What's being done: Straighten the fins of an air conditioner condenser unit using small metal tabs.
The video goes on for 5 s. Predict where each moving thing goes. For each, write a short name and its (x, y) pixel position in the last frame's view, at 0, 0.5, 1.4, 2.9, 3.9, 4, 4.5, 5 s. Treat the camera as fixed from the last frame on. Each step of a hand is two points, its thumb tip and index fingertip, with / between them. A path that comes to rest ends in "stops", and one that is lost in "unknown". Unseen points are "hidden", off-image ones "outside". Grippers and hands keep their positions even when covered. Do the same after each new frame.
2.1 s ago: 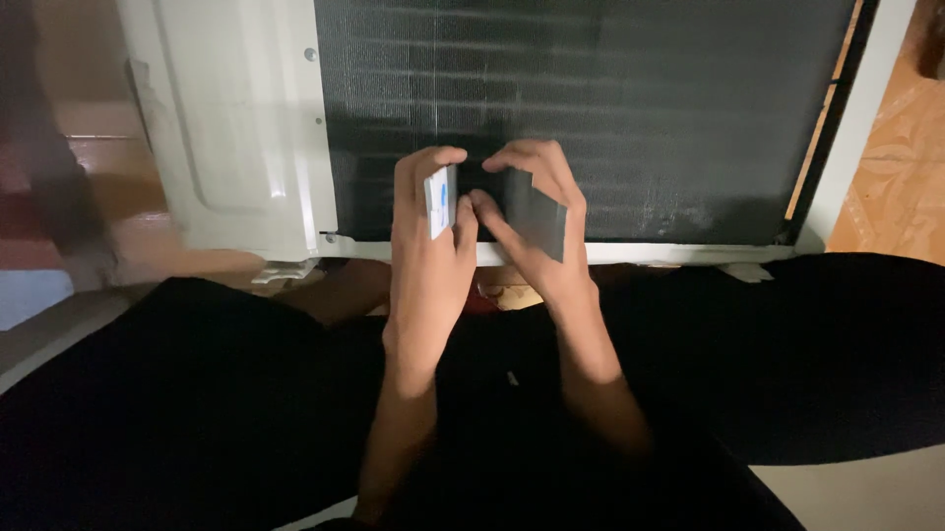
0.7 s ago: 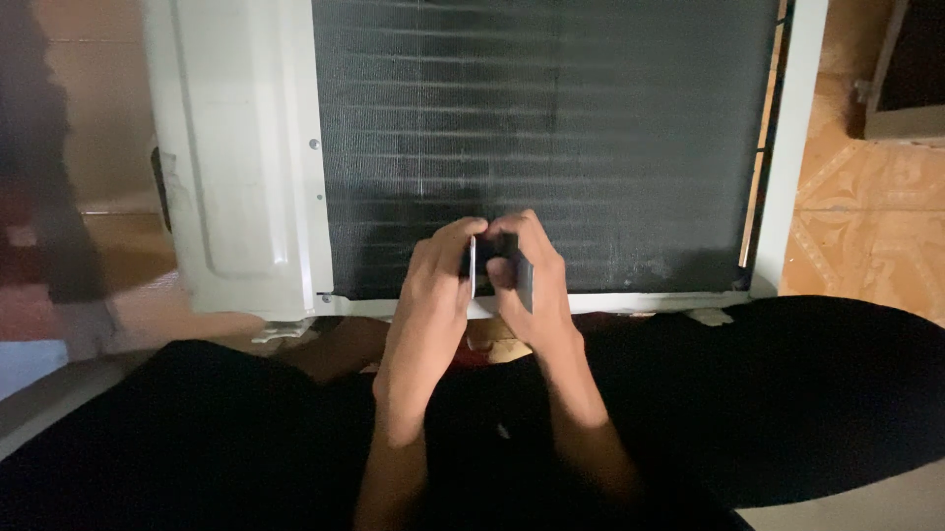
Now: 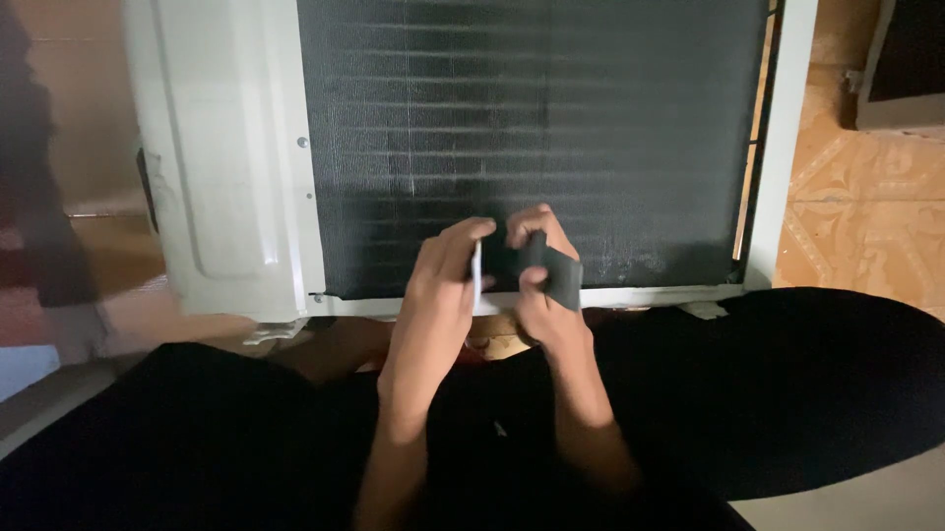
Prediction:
metal tab with white and blue taped end: (477, 274) (485, 266) (486, 260) (480, 246) (503, 245) (504, 246) (493, 248) (489, 243)
plain gray metal tab: (554, 273) (564, 265) (549, 268) (554, 273) (548, 274) (549, 270) (552, 272) (586, 272)
left hand: (490, 280)/(493, 226) (503, 282)/(504, 215) (483, 273)/(492, 201) (487, 278)/(508, 244) (514, 285)/(529, 254) (515, 283)/(531, 255) (495, 282)/(516, 238) (493, 273)/(501, 249)
right hand: (538, 283)/(512, 250) (555, 275)/(514, 241) (526, 230)/(506, 235) (521, 247)/(508, 215) (525, 257)/(515, 205) (518, 254)/(518, 201) (510, 263)/(538, 236) (545, 265)/(568, 241)

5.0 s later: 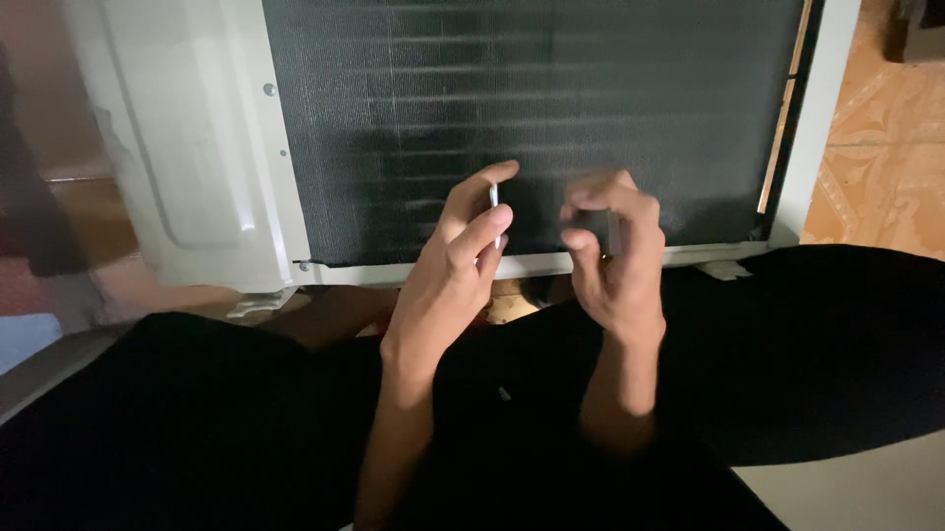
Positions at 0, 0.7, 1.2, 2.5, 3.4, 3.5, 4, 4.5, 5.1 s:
metal tab with white and blue taped end: (495, 202) (500, 200) (513, 203) (519, 194) (504, 189) (507, 190) (508, 185) (491, 189) (477, 188)
plain gray metal tab: (607, 235) (589, 247) (591, 246) (589, 243) (581, 244) (577, 249) (563, 248) (544, 248) (569, 234)
left hand: (499, 235)/(508, 209) (501, 236)/(516, 211) (517, 235)/(533, 186) (514, 233)/(541, 207) (507, 230)/(523, 192) (505, 234)/(525, 193) (506, 233)/(527, 195) (492, 242)/(507, 174) (494, 228)/(490, 173)
right hand: (559, 227)/(586, 198) (537, 233)/(567, 220) (550, 225)/(577, 218) (558, 226)/(573, 213) (547, 229)/(562, 214) (535, 230)/(550, 218) (519, 227)/(539, 212) (506, 233)/(514, 215) (538, 229)/(561, 209)

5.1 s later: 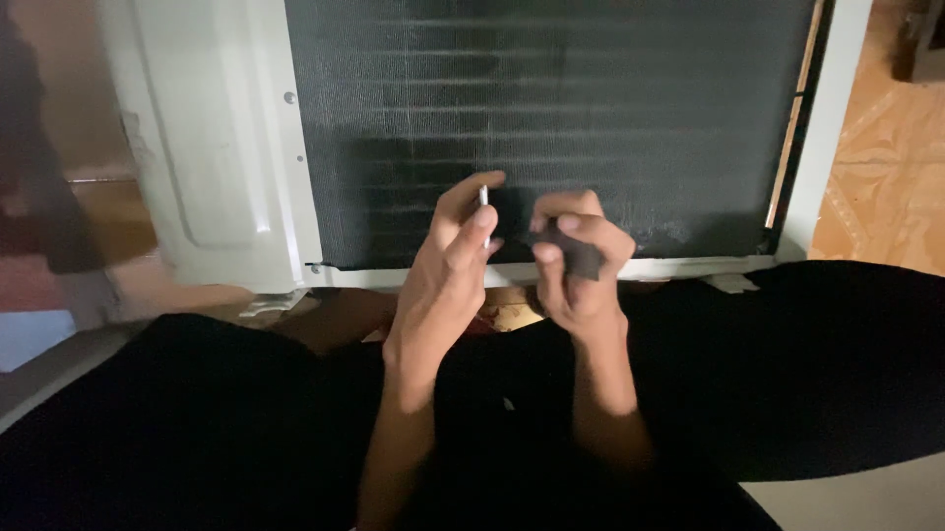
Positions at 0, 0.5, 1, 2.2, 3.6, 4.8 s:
metal tab with white and blue taped end: (484, 204) (469, 216) (460, 234) (449, 244) (426, 253) (401, 255)
plain gray metal tab: (573, 251) (553, 255) (549, 253) (529, 251) (497, 258) (490, 250)
left hand: (500, 242)/(497, 189) (491, 232)/(468, 176) (483, 257)/(465, 213) (481, 267)/(457, 209) (457, 271)/(426, 220) (440, 257)/(425, 203)
right hand: (543, 245)/(566, 227) (506, 237)/(527, 221) (509, 243)/(537, 223) (498, 245)/(525, 216) (467, 253)/(468, 219) (457, 244)/(455, 189)

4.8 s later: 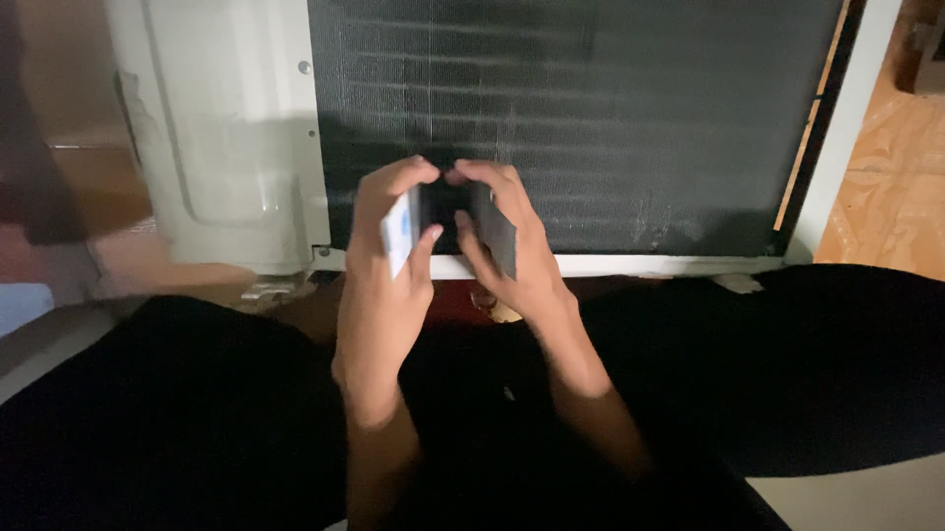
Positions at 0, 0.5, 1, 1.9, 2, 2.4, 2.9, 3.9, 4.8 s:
metal tab with white and blue taped end: (402, 230) (390, 216) (374, 216) (368, 216) (370, 222) (356, 242) (361, 232) (377, 228) (344, 237)
plain gray metal tab: (495, 230) (486, 227) (449, 233) (462, 206) (462, 218) (491, 236) (452, 233) (452, 234) (500, 249)
left hand: (442, 235)/(429, 175) (426, 237)/(415, 169) (424, 233)/(411, 172) (418, 209)/(392, 166) (423, 223)/(400, 174) (405, 227)/(391, 175) (406, 230)/(390, 179) (405, 227)/(396, 175) (389, 219)/(368, 169)
right hand: (460, 224)/(461, 164) (437, 232)/(462, 143) (434, 232)/(442, 181) (460, 219)/(442, 173) (454, 216)/(440, 175) (441, 215)/(450, 186) (433, 222)/(432, 187) (432, 223)/(420, 182) (446, 216)/(450, 187)

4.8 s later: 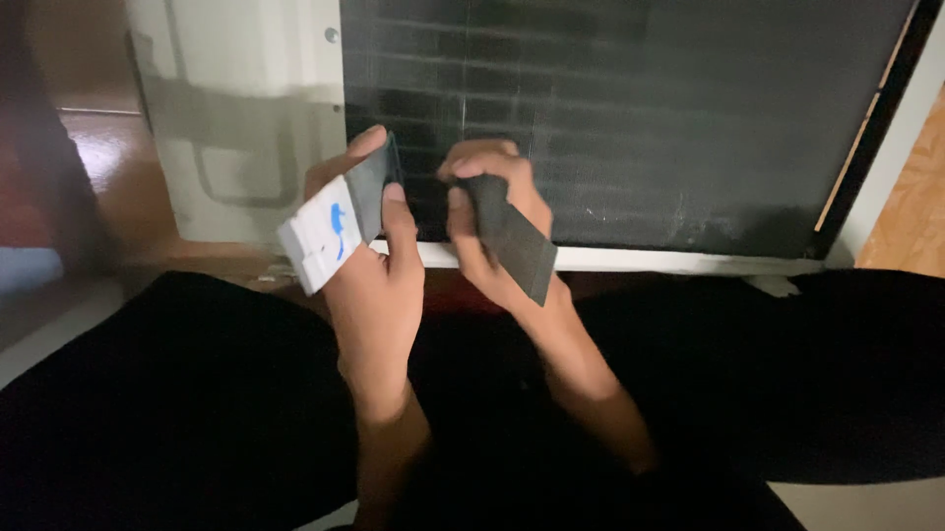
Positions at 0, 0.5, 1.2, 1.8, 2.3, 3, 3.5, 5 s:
metal tab with white and blue taped end: (344, 215) (417, 210) (351, 191) (331, 135) (327, 139) (324, 132) (324, 130) (343, 138)
plain gray metal tab: (511, 236) (479, 220) (649, 160) (569, 138) (545, 138) (543, 139) (543, 138) (573, 147)
left hand: (393, 198)/(372, 142) (432, 213)/(423, 148) (419, 185)/(379, 160) (407, 137)/(367, 134) (403, 148)/(352, 133) (403, 144)/(344, 122) (403, 143)/(353, 124) (413, 154)/(364, 130)
right hand: (455, 198)/(460, 166) (455, 216)/(447, 163) (646, 130)/(635, 97) (555, 135)/(582, 91) (526, 139)/(561, 102) (522, 140)/(555, 111) (521, 140)/(551, 115) (552, 154)/(585, 113)

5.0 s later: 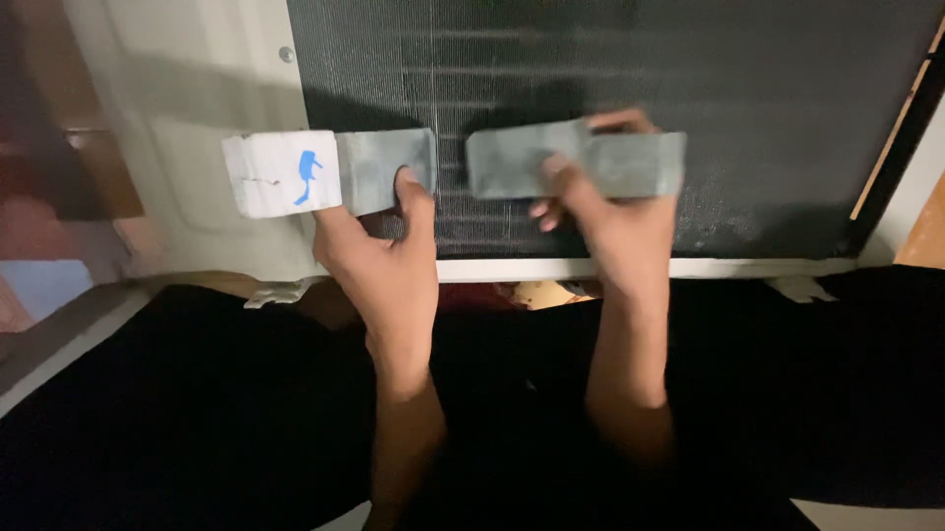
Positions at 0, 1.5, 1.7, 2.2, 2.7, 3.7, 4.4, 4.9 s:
metal tab with white and blue taped end: (334, 171) (434, 195) (425, 247) (465, 216) (460, 212) (507, 213) (495, 202) (504, 208)
plain gray metal tab: (576, 162) (614, 206) (664, 235) (631, 212) (618, 205) (662, 195) (645, 190) (664, 191)
left hand: (407, 182)/(354, 161) (459, 193)/(451, 144) (472, 206)/(451, 185) (492, 196)/(482, 162) (493, 182)/(486, 162) (526, 186)/(528, 157) (514, 168)/(528, 157) (535, 175)/(547, 166)
right hand: (554, 171)/(588, 126) (574, 165)/(567, 150) (594, 175)/(591, 161) (586, 176)/(581, 164) (566, 178)/(572, 161) (612, 168)/(610, 146) (617, 150)/(603, 145) (628, 151)/(620, 148)

